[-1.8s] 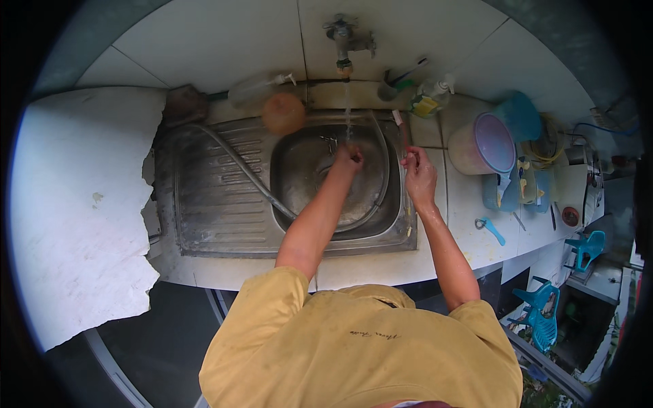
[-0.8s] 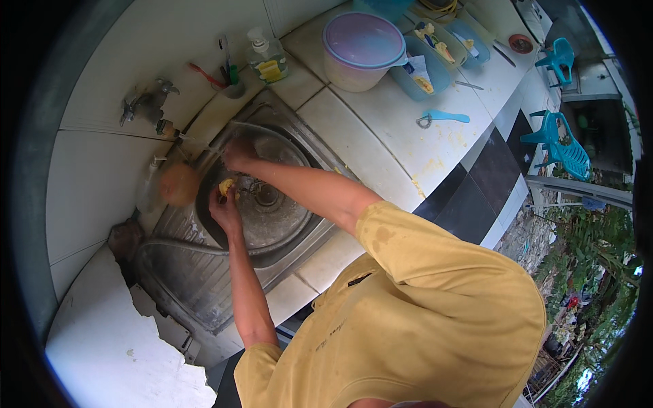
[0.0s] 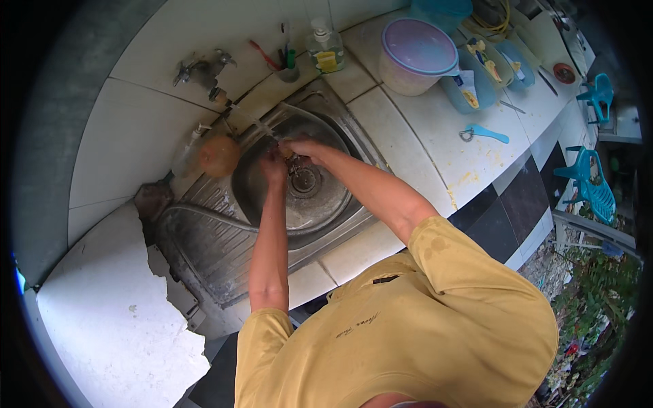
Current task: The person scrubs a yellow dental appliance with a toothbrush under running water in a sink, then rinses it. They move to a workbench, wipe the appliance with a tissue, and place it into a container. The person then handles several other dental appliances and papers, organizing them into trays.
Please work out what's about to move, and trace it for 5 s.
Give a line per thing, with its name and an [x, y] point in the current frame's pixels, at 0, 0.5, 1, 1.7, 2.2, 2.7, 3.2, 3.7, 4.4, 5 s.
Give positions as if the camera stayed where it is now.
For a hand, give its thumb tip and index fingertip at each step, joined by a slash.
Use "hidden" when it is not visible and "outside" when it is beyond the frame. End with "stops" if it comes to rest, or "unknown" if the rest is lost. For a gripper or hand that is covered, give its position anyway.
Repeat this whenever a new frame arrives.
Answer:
yellow dental cast on metal articulator frame: [285, 151] [341, 123] [386, 109] [401, 114] [401, 114] [401, 114] [401, 114] [401, 114] [396, 111] [336, 137]
left hand: [279, 147]/[279, 142] [287, 160]/[294, 157] [295, 158]/[296, 152] [265, 159]/[263, 153] [262, 169]/[312, 156] [285, 146]/[294, 135] [293, 155]/[294, 150] [293, 133]/[301, 127] [300, 157]/[297, 153] [261, 131]/[281, 128]
right hand: [284, 139]/[287, 145] [339, 123]/[349, 116] [368, 105]/[369, 99] [288, 127]/[284, 128] [165, 27]/[82, 82] [295, 131]/[290, 134] [253, 209]/[251, 207] [283, 132]/[276, 140] [391, 129]/[393, 105] [269, 139]/[271, 133]

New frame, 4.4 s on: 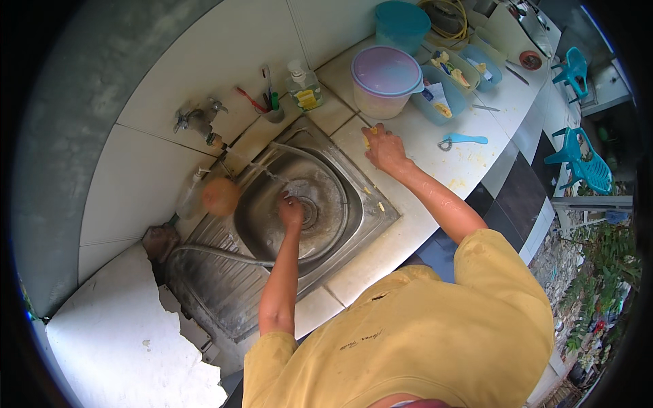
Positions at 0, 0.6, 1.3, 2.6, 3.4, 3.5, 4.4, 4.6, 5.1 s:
yellow dental cast on metal articulator frame: [371, 136] [321, 170] [268, 209] [275, 288] [407, 308] [431, 303] [371, 325] [379, 386] outside
left hand: [292, 194]/[289, 190] [253, 175]/[270, 169] [269, 202]/[273, 201] [270, 281]/[271, 273] [399, 303]/[390, 295] [424, 309]/[407, 296] [396, 394]/[389, 389] [412, 403]/[401, 399] outside
right hand: [370, 153]/[368, 131] [261, 181]/[262, 175] [283, 199]/[282, 192] [260, 227]/[266, 221] [403, 318]/[404, 294] [421, 316]/[421, 290] [359, 334]/[359, 306] [375, 388]/[371, 374] outside

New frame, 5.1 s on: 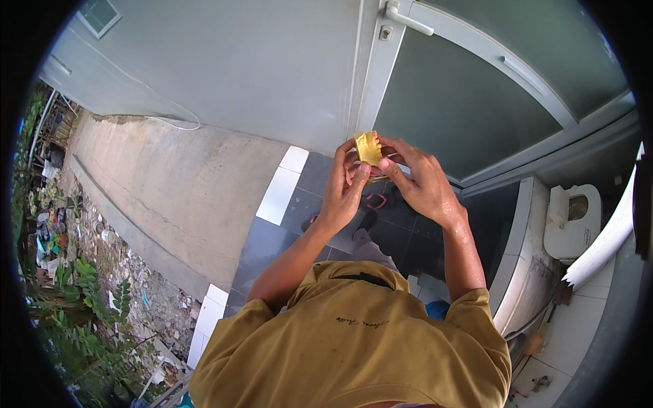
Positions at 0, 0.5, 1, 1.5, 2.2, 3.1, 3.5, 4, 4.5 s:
yellow dental cast on metal articulator frame: [368, 149] [370, 92] [392, 68] [402, 53] [412, 38] [378, 30] [378, 8] outside outside
white door with frosted glass: [500, 87] [500, 87] [486, 30] [488, 31] [486, 23] [495, 30] [496, 28] [496, 28] [479, 72]
left hand: [368, 166]/[362, 142] [349, 94]/[380, 94] [376, 65]/[403, 70] [386, 48]/[417, 55] [402, 35]/[419, 42] [374, 24]/[381, 35] [373, 5]/[379, 11] outside outside
right hand: [386, 159]/[386, 142] [407, 26]/[415, 16] [386, 27]/[399, 32] [384, 27]/[393, 34] [402, 1]/[406, 9] [426, 23]/[430, 23] [407, 27]/[409, 26] [411, 39]/[414, 41] [431, 66]/[434, 72]

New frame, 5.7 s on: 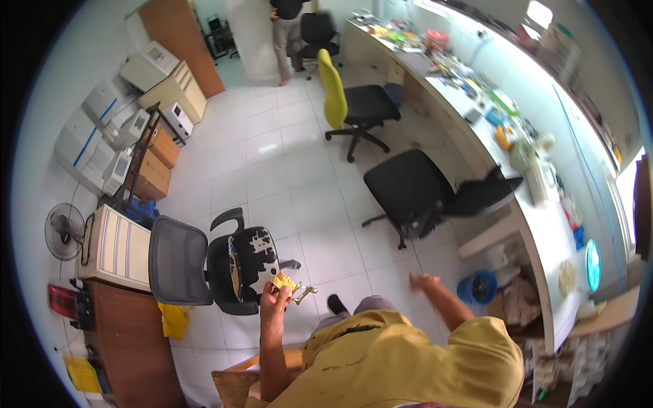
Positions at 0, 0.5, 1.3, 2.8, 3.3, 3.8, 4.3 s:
yellow dental cast on metal articulator frame: [285, 285] [261, 189] [232, 110] [271, 47] [264, 45] [269, 35] [269, 32]
left hand: [287, 289]/[281, 278] [264, 189]/[263, 184] [232, 108]/[235, 111] [271, 44]/[273, 49] [263, 43]/[265, 47] [269, 33]/[270, 36] [269, 31]/[270, 33]
right hand: [407, 280]/[409, 274] [364, 267]/[369, 267] [310, 127]/[312, 124] [323, 81]/[325, 89] [316, 70]/[321, 74] [323, 61]/[328, 64] [277, 32]/[276, 35]

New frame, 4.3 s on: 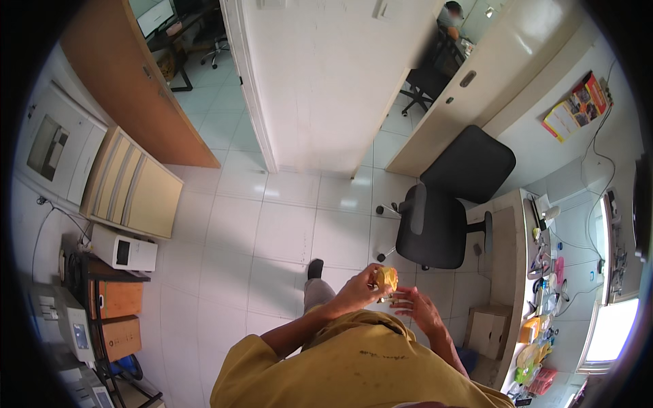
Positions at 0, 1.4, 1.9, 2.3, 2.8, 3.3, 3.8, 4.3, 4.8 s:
yellow dental cast on metal articulator frame: [386, 278] [485, 301] [514, 278] [520, 248] [540, 242] [562, 252] [563, 257] stops
left hand: [390, 288]/[387, 273] [496, 265]/[488, 266] [515, 272]/[515, 283] [524, 242]/[521, 247] [543, 236]/[540, 237] [565, 243]/[560, 250] [567, 248]/[561, 255] stops
right hand: [411, 291]/[400, 290] [499, 311]/[494, 308] [527, 287]/[523, 287] [536, 272]/[536, 272] [534, 267]/[534, 268] [565, 257]/[565, 259] [566, 262]/[567, 261] stops

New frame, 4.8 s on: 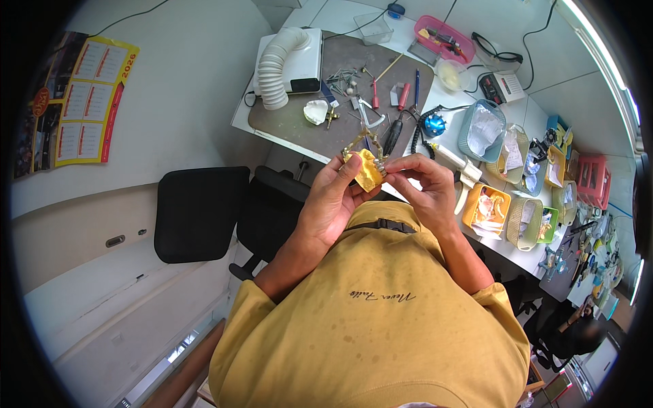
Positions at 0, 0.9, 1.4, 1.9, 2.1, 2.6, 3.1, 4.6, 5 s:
yellow dental cast on metal articulator frame: [367, 171] [378, 172] [377, 173] [298, 174] [283, 178] [289, 177] [347, 174] [375, 224] [367, 226]
small metal dental bridge: [381, 167] [393, 169] [389, 169] [310, 171] [292, 170] [291, 179] [346, 180] [374, 233] [360, 233]
white dental cast with metal hinge: [316, 111] [316, 111] [316, 111] [316, 111] [314, 115] [345, 103] [424, 131] [423, 184] [413, 188]
left hand: [350, 153]/[365, 155] [356, 155]/[381, 158] [354, 157]/[381, 159] [285, 177]/[287, 147] [264, 183]/[267, 146] [268, 161]/[286, 139] [343, 145]/[352, 139] [402, 195]/[404, 171] [394, 193]/[394, 183]
right hand: [389, 177]/[387, 167] [401, 174]/[390, 158] [395, 175]/[385, 154] [330, 127]/[327, 100] [321, 128]/[308, 101] [336, 96]/[343, 96] [411, 124]/[415, 113] [414, 193]/[420, 167] [410, 202]/[420, 176]

